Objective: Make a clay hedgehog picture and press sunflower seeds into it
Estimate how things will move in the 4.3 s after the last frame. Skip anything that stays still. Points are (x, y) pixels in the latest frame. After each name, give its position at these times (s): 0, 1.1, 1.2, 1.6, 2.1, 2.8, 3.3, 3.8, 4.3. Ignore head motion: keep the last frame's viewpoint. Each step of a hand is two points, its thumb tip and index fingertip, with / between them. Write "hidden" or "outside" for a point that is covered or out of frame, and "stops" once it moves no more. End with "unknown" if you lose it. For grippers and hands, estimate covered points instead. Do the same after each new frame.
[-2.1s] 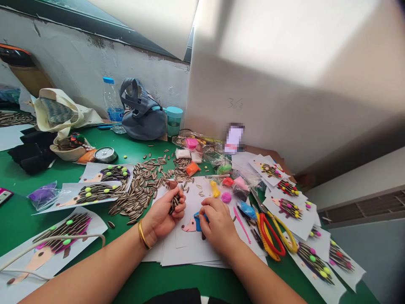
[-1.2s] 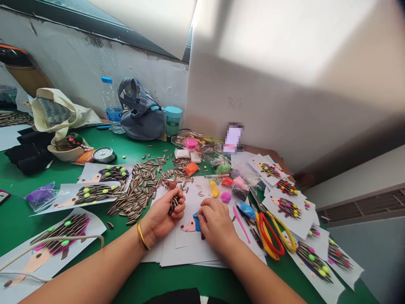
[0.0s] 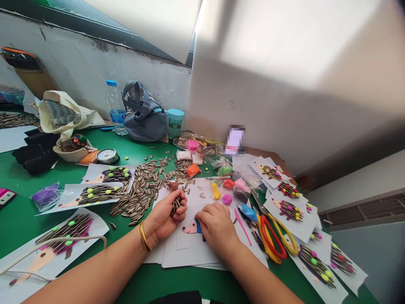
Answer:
handful of sunflower seeds: (176, 205) (189, 229) (185, 223) (176, 207) (177, 208) (177, 208) (177, 208) (186, 222) (190, 232)
striped sunflower seed: hidden (209, 214) (210, 217) (202, 219) (199, 219) (198, 220) (197, 219) hidden hidden
left hand: (182, 191)/(182, 197) (201, 213)/(201, 223) (197, 209)/(195, 216) (183, 194)/(182, 199) (183, 195)/(183, 200) (183, 195)/(184, 200) (183, 194)/(183, 200) (193, 210)/(196, 217) (204, 218)/(201, 228)
right hand: (200, 218)/(196, 218) (213, 216)/(211, 217) (216, 214)/(213, 216) (209, 220)/(203, 222) (204, 221)/(201, 224) (202, 220)/(200, 223) (204, 222)/(200, 223) (206, 219)/(199, 210) (206, 223)/(203, 225)

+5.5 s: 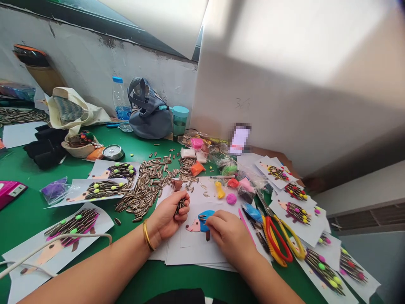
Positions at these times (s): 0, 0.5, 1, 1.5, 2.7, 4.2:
handful of sunflower seeds: (180, 206) (181, 206) (181, 206) (181, 207) (189, 223) (179, 206)
left hand: (188, 192)/(187, 197) (188, 192)/(188, 198) (187, 193)/(188, 198) (187, 192)/(188, 198) (202, 212)/(208, 217) (189, 196)/(194, 193)
right hand: (212, 225)/(208, 230) (210, 224)/(206, 228) (208, 224)/(204, 226) (209, 225)/(205, 226) (214, 222)/(205, 222) (210, 227)/(209, 232)

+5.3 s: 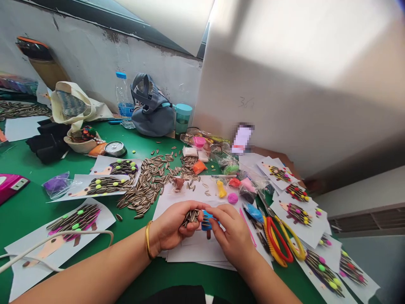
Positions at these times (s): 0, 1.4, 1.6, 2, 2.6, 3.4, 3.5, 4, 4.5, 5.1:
handful of sunflower seeds: (191, 218) (196, 230) (197, 230) hidden hidden hidden hidden hidden hidden (188, 212)
striped sunflower seed: hidden (209, 220) (211, 221) (222, 203) (216, 209) (204, 211) stops
left hand: (201, 207)/(206, 211) (215, 216)/(208, 226) (215, 214)/(205, 222) (205, 205)/(204, 208) (190, 209)/(196, 207) (188, 208)/(194, 206) (188, 208)/(194, 206) (187, 207)/(193, 205) (187, 207)/(194, 206) (197, 193)/(203, 203)
right hand: (213, 219)/(205, 209) (215, 222)/(210, 221) (214, 224)/(209, 224) (225, 206)/(221, 205) (217, 210)/(213, 211) (210, 210)/(204, 211) (209, 210)/(203, 212) (209, 210)/(203, 212) (209, 210)/(201, 213) (217, 211)/(208, 205)

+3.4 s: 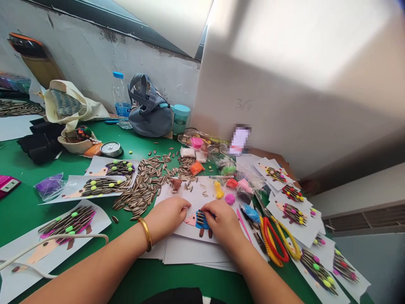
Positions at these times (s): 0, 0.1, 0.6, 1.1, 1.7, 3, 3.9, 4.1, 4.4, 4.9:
handful of sunflower seeds: hidden hidden hidden hidden (185, 213) (183, 219) (172, 200) (172, 201) (173, 201) (163, 192)
striped sunflower seed: hidden hidden hidden hidden hidden (215, 211) (200, 226) stops
left hand: (186, 209)/(192, 208) (185, 209)/(192, 208) (185, 208)/(191, 207) (185, 208)/(191, 207) (195, 194)/(201, 204) (195, 200)/(194, 207) (177, 186)/(177, 189) (178, 187)/(178, 190) (180, 189)/(179, 191) (168, 178)/(169, 182)
right hand: (207, 211)/(201, 213) (207, 211)/(201, 213) (206, 211)/(200, 213) (206, 211)/(199, 214) (214, 212)/(205, 206) (220, 209)/(214, 204) (206, 226)/(202, 232) (205, 227)/(203, 233) (206, 228)/(203, 234) (207, 227)/(201, 229)

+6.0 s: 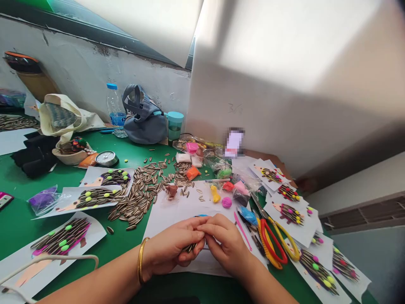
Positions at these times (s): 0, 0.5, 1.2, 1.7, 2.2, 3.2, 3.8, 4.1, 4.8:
handful of sunflower seeds: (189, 247) (189, 236) hidden hidden hidden hidden hidden hidden hidden
striped sunflower seed: hidden (206, 226) (204, 223) (208, 216) (203, 215) (201, 216) (201, 217) (201, 217) hidden
left hand: (209, 234)/(217, 228) (205, 221)/(202, 227) (202, 212)/(197, 219) (184, 216)/(192, 210) (183, 218)/(189, 213) (181, 218)/(190, 212) (185, 223)/(194, 218) (185, 223)/(194, 219) (203, 226)/(203, 203)
right hand: (206, 234)/(197, 230) (213, 226)/(206, 225) (212, 224)/(207, 224) (214, 216)/(211, 219) (209, 214)/(206, 217) (206, 214)/(204, 218) (205, 214)/(204, 218) (205, 214)/(204, 218) (203, 230)/(194, 223)

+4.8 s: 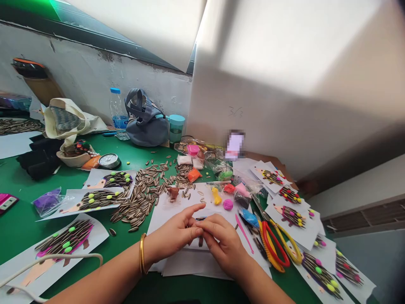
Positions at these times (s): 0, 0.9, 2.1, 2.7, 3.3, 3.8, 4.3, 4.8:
striped sunflower seed: hidden (202, 229) (205, 221) (203, 222) (203, 222) (203, 223) hidden hidden
left hand: (205, 228)/(205, 205) (210, 230)/(204, 233) (188, 217)/(191, 215) (189, 217)/(192, 219) (188, 217)/(191, 217) (197, 214)/(199, 213) (212, 235)/(214, 231) (209, 225)/(203, 238)
right hand: (205, 232)/(196, 225) (208, 232)/(201, 231) (209, 222)/(206, 223) (208, 222)/(204, 223) (208, 223)/(203, 222) (206, 225)/(201, 222) (195, 239)/(195, 242) (210, 229)/(207, 235)

